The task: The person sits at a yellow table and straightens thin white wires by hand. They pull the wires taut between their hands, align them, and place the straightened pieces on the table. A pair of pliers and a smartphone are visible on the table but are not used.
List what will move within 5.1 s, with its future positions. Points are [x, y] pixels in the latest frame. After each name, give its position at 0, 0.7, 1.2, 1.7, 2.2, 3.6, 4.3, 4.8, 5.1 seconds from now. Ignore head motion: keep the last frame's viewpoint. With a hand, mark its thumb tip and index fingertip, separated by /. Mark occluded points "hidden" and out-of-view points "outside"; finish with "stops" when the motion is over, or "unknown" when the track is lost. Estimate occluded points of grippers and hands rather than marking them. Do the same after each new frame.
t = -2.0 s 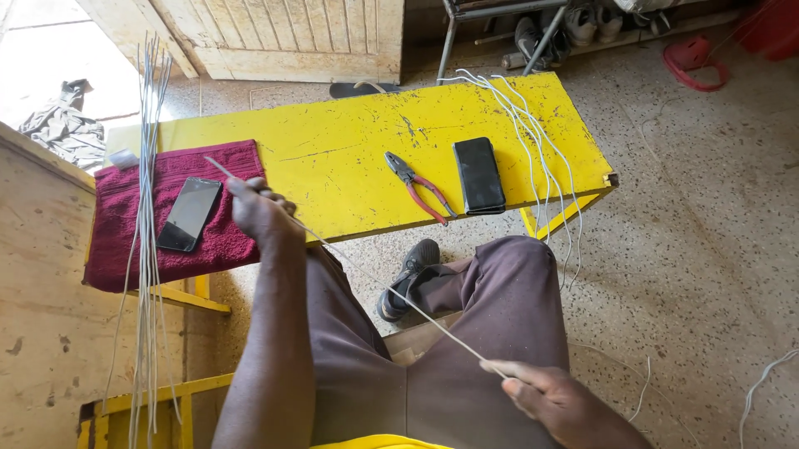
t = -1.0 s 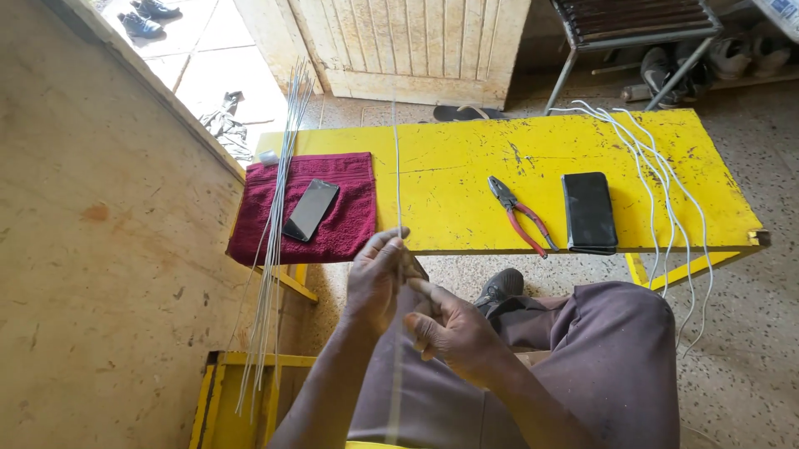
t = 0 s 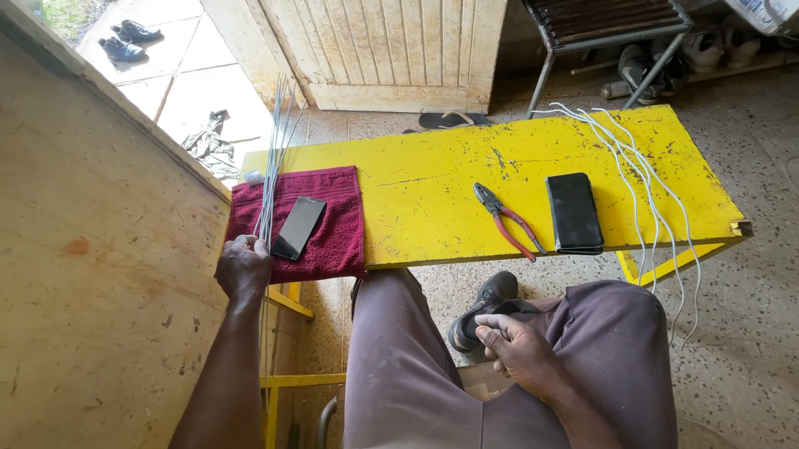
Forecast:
wavy thin white wire: [679, 205] [700, 243] [678, 250] [678, 232] [695, 233] [437, 275] [473, 275] [451, 257] [497, 298]
left hand: [259, 242]/[258, 244] [462, 254]/[461, 248] [486, 281]/[489, 279] [493, 289]/[497, 290] [505, 294]/[510, 300] [414, 198]/[417, 231] [448, 192]/[452, 232] [422, 191]/[433, 219] [456, 235]/[474, 262]
right hand: [479, 329]/[473, 320] [679, 277]/[669, 274] [704, 262]/[697, 260] [688, 256]/[684, 255] [703, 241]/[698, 242] [560, 419]/[526, 386] [528, 396]/[505, 358] [539, 419]/[546, 447] [580, 398]/[577, 364]

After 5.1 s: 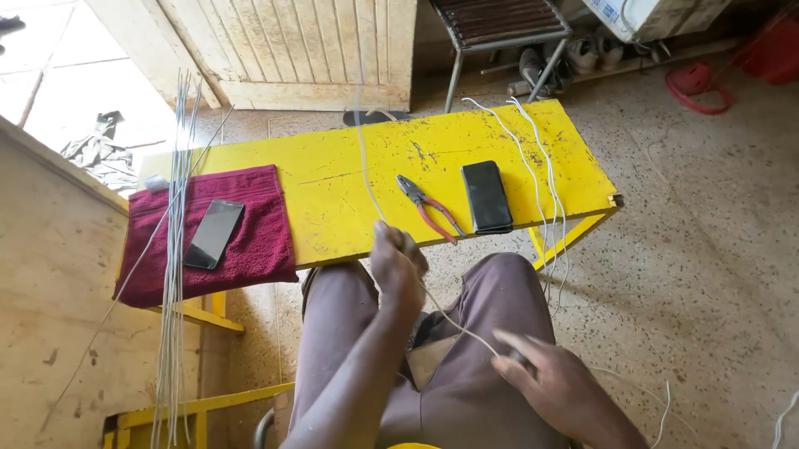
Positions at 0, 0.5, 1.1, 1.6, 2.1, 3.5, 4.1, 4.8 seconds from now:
wavy thin white wire: [418, 279] [402, 305] [414, 297] [440, 314] [433, 321] [439, 334] [438, 338] [433, 342]
left hand: [377, 225]/[396, 249] [353, 210]/[383, 225] [355, 202]/[378, 231] [396, 230]/[425, 251] [358, 191]/[365, 226] [370, 214]/[377, 208] [362, 217]/[378, 214] [359, 221]/[373, 222]
right hand: [496, 360]/[494, 331] [445, 358]/[425, 333] [423, 347]/[422, 306] [437, 321]/[430, 287] [425, 321]/[416, 287] [440, 350]/[426, 308] [433, 351]/[422, 314] [439, 357]/[420, 321]

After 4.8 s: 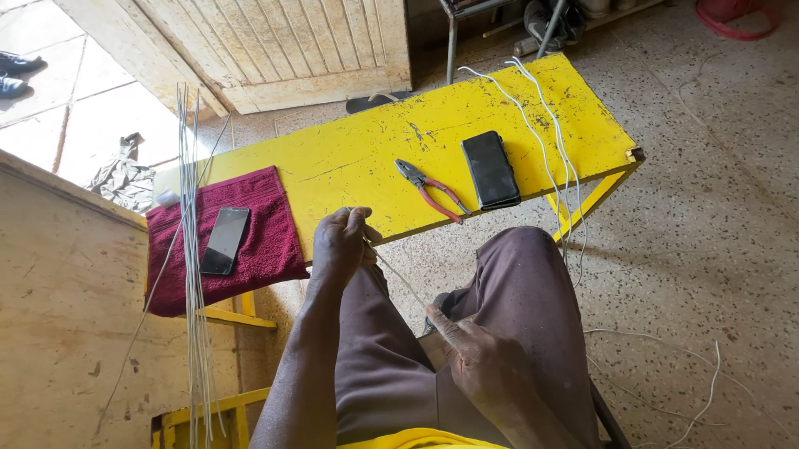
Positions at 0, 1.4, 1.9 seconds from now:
wavy thin white wire: [446, 327] [474, 305] [472, 313]
left hand: [359, 212]/[374, 212] [384, 191]/[394, 201] [394, 206]/[395, 195]
right hand: [453, 342]/[429, 307] [465, 315]/[455, 278] [466, 324]/[454, 288]

